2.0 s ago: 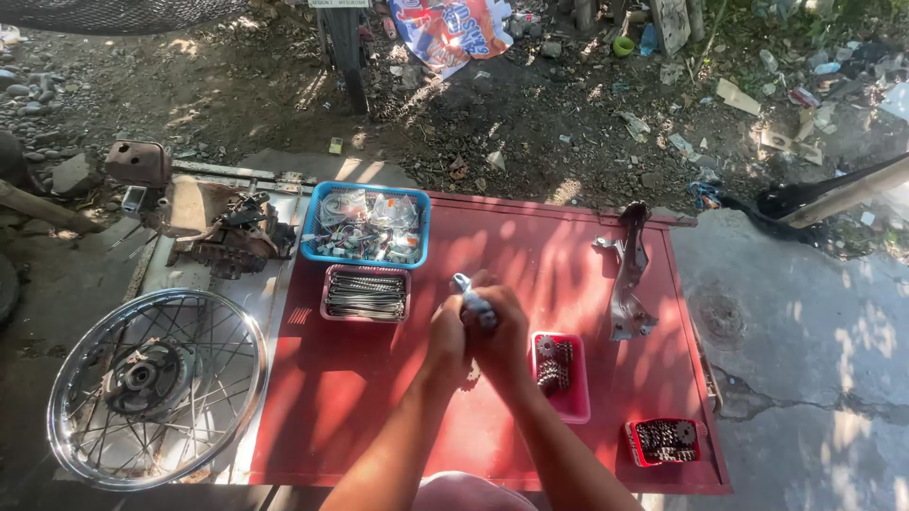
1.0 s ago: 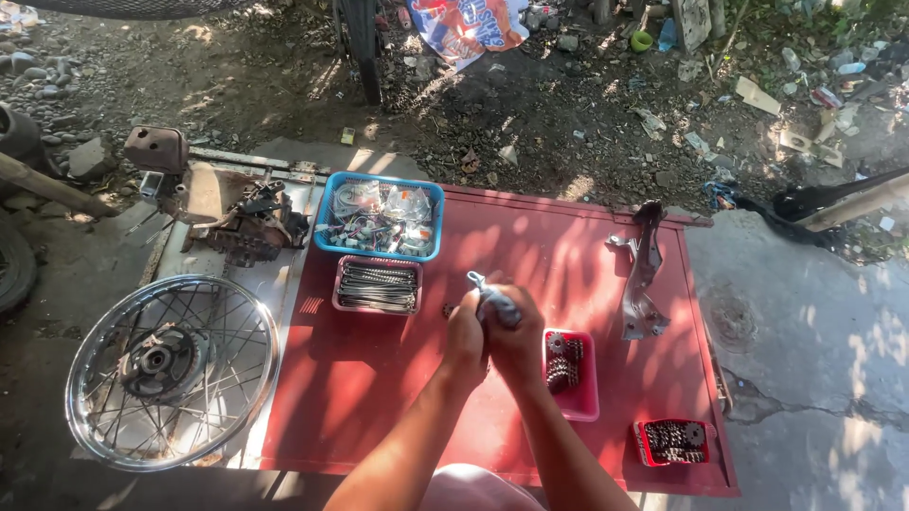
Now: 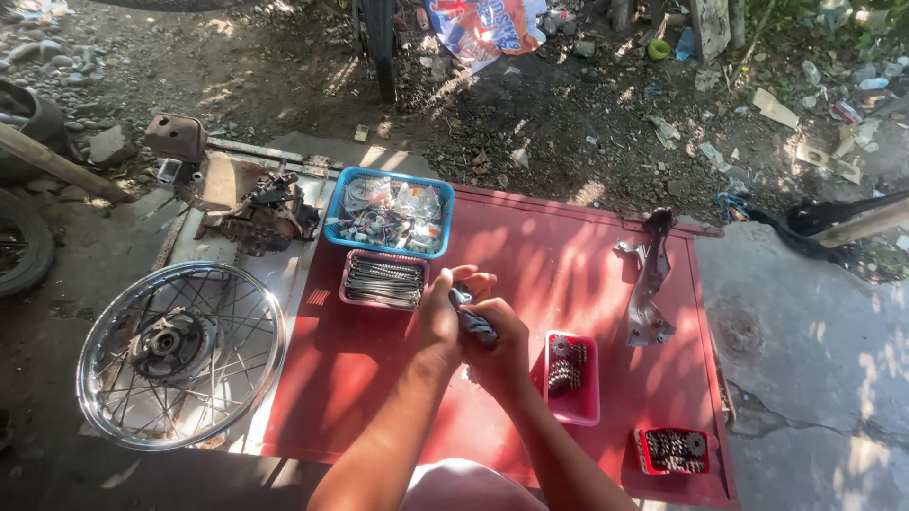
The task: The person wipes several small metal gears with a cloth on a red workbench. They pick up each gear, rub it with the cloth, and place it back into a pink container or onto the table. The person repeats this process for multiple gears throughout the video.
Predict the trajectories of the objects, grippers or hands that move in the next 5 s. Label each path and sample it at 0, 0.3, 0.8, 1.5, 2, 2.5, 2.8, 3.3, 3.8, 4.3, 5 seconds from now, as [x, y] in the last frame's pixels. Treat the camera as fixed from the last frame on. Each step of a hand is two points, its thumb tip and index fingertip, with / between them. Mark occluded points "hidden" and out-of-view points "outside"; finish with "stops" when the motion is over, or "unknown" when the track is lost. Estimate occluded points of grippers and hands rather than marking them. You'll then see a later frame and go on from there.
blue-grey cloth: [473, 319] [476, 324] [481, 317] [473, 333] [479, 321] [491, 338] [497, 328] [491, 333] [516, 305] [493, 337] [505, 312]
small dark metal gear: [459, 294] [459, 299] [461, 303] [448, 303] hidden hidden hidden hidden [488, 327] hidden hidden
left hand: [443, 273]/[470, 269] [442, 272]/[460, 274] [448, 269]/[467, 267] [453, 284]/[463, 281] [449, 290]/[486, 287] [468, 296]/[487, 289] [471, 288]/[495, 288] [462, 296]/[485, 287] [476, 303]/[499, 299] [468, 294]/[490, 283] [478, 300]/[504, 293]
right hand: [455, 329]/[457, 315] [458, 335]/[461, 326] [465, 316]/[472, 332] [463, 345]/[466, 355] [461, 324]/[472, 325] [468, 350]/[478, 348] [484, 342]/[490, 333] [474, 349]/[483, 340] [501, 310]/[507, 301] [476, 336]/[482, 332] [493, 315]/[496, 312]

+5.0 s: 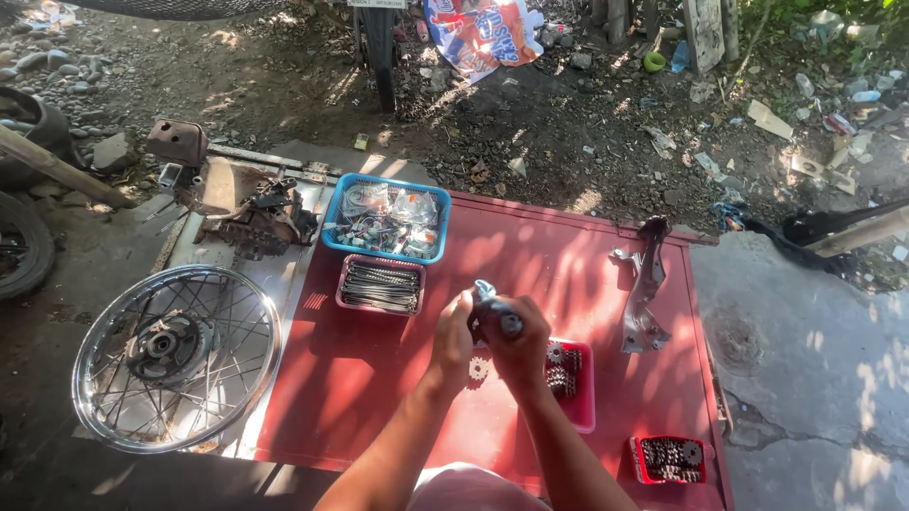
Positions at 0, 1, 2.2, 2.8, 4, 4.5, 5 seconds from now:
blue-grey cloth: [494, 309] [472, 323] [501, 323] [491, 312] [474, 316] [459, 336] [459, 337]
left hand: [468, 297]/[494, 291] [455, 295]/[481, 284] [454, 288]/[473, 282] [474, 293]/[500, 295] [469, 275]/[477, 286] [456, 297]/[477, 286] [441, 296]/[467, 290]
right hand: [483, 312]/[485, 309] [459, 331]/[462, 331] [486, 308]/[485, 321] [480, 325]/[484, 312] [463, 321]/[464, 312] [455, 352]/[450, 331] [452, 346]/[453, 349]

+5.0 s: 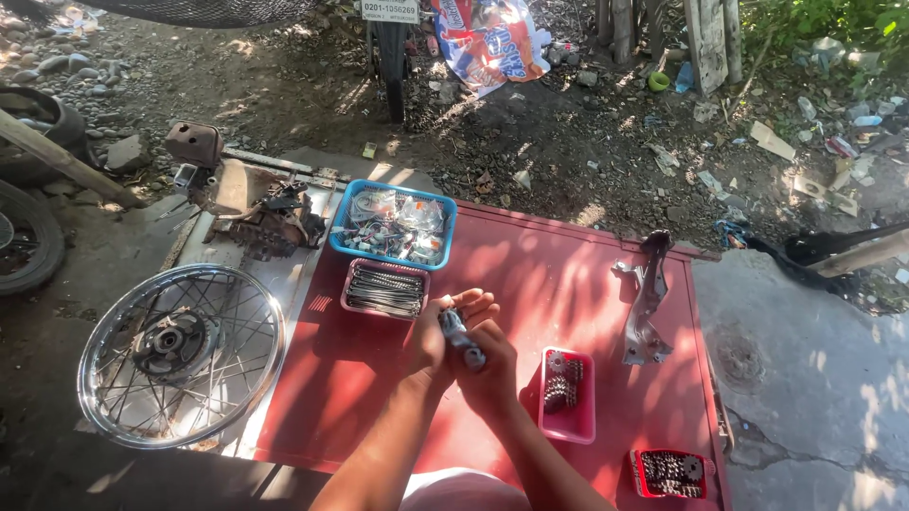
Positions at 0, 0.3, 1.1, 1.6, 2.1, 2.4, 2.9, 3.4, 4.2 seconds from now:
blue-grey cloth: [460, 338] [466, 341] [468, 348] [475, 340] [474, 335] [478, 333] [490, 335] [501, 365] [488, 328]
small dark metal gear: hidden [442, 323] [445, 331] [451, 327] hidden hidden hidden hidden [467, 329]
left hand: [443, 297]/[469, 292] [438, 301]/[448, 314] [445, 317]/[448, 322] [451, 315]/[456, 313] [470, 315]/[492, 305] [473, 307]/[503, 303] [469, 305]/[496, 304] [485, 319]/[514, 319] [464, 291]/[498, 293]
right hand: [453, 346]/[454, 349] [455, 344]/[459, 352] [458, 362]/[459, 358] [472, 355]/[470, 353] [463, 339]/[473, 339] [464, 341]/[471, 340] [481, 337]/[478, 335] [494, 378]/[489, 358] [478, 335]/[480, 327]

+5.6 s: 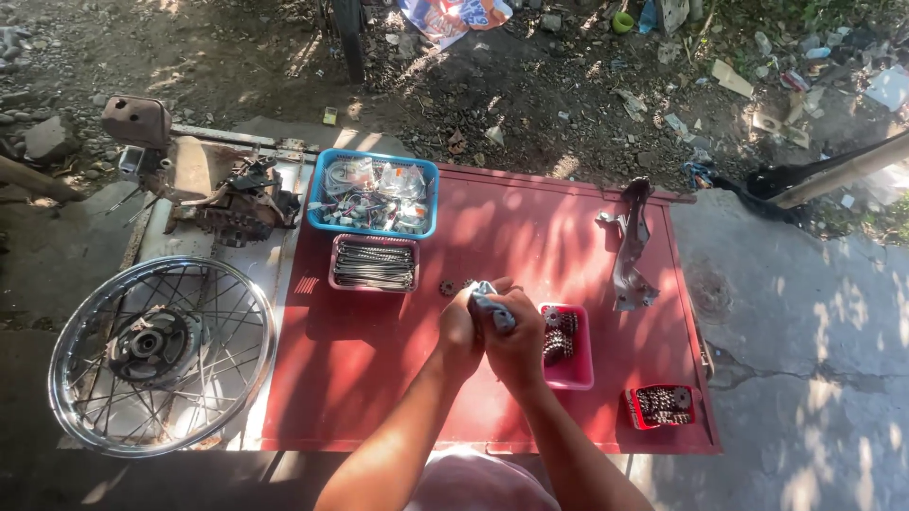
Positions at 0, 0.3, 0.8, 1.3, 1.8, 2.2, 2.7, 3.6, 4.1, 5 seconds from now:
blue-grey cloth: [491, 305] [515, 308] [504, 314] [524, 294] [517, 299] [540, 291] [536, 284] [528, 304] [522, 349] [544, 372]
small dark metal gear: hidden [488, 296] [492, 293] [498, 292] [500, 288] [513, 286] hidden hidden [520, 310] [546, 345]
left hand: [479, 287]/[505, 278] [480, 268]/[510, 260] [491, 269]/[520, 260] [488, 266]/[516, 257] [492, 261]/[520, 254] [501, 252]/[537, 255] [517, 265]/[528, 257] [512, 272]/[539, 279] [506, 291]/[521, 300] [525, 349]/[526, 363]
right hand: [477, 307]/[478, 304] [503, 315]/[506, 308] [496, 324]/[496, 318] [511, 295]/[514, 288] [506, 301]/[507, 293] [523, 287]/[523, 284] [511, 286]/[516, 290] [508, 313]/[512, 299] [507, 337]/[514, 313] [529, 356]/[532, 363]

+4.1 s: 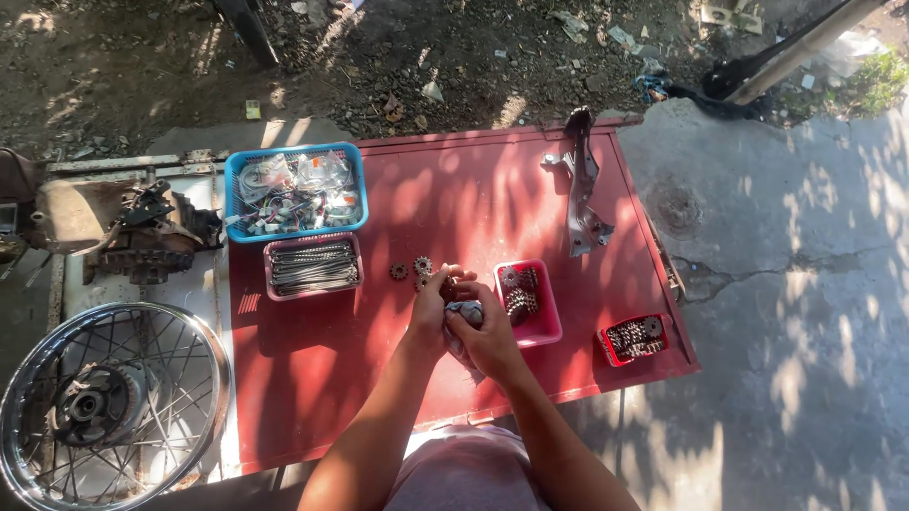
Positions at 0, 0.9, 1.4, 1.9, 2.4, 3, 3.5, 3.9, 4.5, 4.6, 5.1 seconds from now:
blue-grey cloth: [463, 326] [506, 335] [495, 334] [489, 315] [483, 318] [485, 319] [483, 320] [442, 336] [415, 335] [416, 331] [414, 312]
small dark metal gear: [450, 288] [499, 316] [492, 316] [473, 304] [483, 297] [496, 300] stops
left hand: [442, 266]/[459, 273] [485, 315]/[492, 327] [479, 324]/[488, 334] [471, 313]/[468, 313] [480, 314]/[477, 310] [467, 322]/[465, 321] [454, 333]/[456, 332] [433, 333]/[435, 332] [390, 318]/[392, 313] [389, 314]/[391, 309] [406, 308]/[400, 294]
right hand: [444, 317]/[449, 291] [487, 323]/[494, 329] [482, 331]/[488, 333] [483, 312]/[488, 311] [482, 320]/[484, 312] [485, 316]/[488, 303] [488, 315]/[487, 307] [439, 327]/[439, 322] [418, 320]/[420, 311] [418, 316]/[423, 305] [412, 307]/[417, 291]

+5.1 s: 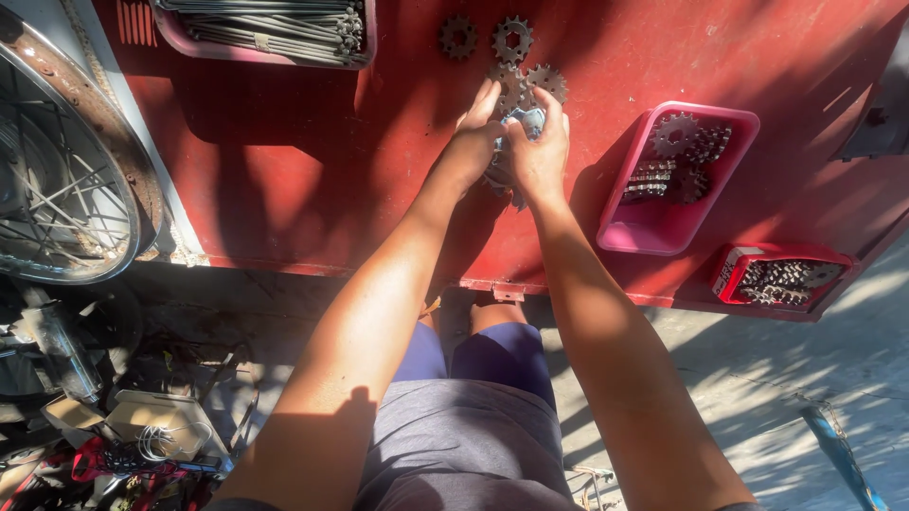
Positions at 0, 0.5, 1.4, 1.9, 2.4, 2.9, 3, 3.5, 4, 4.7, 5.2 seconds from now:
blue-grey cloth: [514, 139] [511, 135] [505, 213] [449, 288] [467, 419] [406, 478] outside hidden hidden hidden hidden
small toothed metal gear: hidden hidden [498, 161] [394, 183] hidden hidden hidden hidden hidden hidden hidden
left hand: [500, 130]/[498, 84] [500, 129]/[510, 102] [473, 155]/[497, 150] [345, 170]/[376, 102] [379, 343]/[477, 240] unknown
right hand: [514, 127]/[536, 89] [502, 132]/[530, 89] [508, 170]/[527, 146] [472, 263]/[467, 247] [417, 442]/[454, 423] [364, 482]/[400, 478] outside unknown

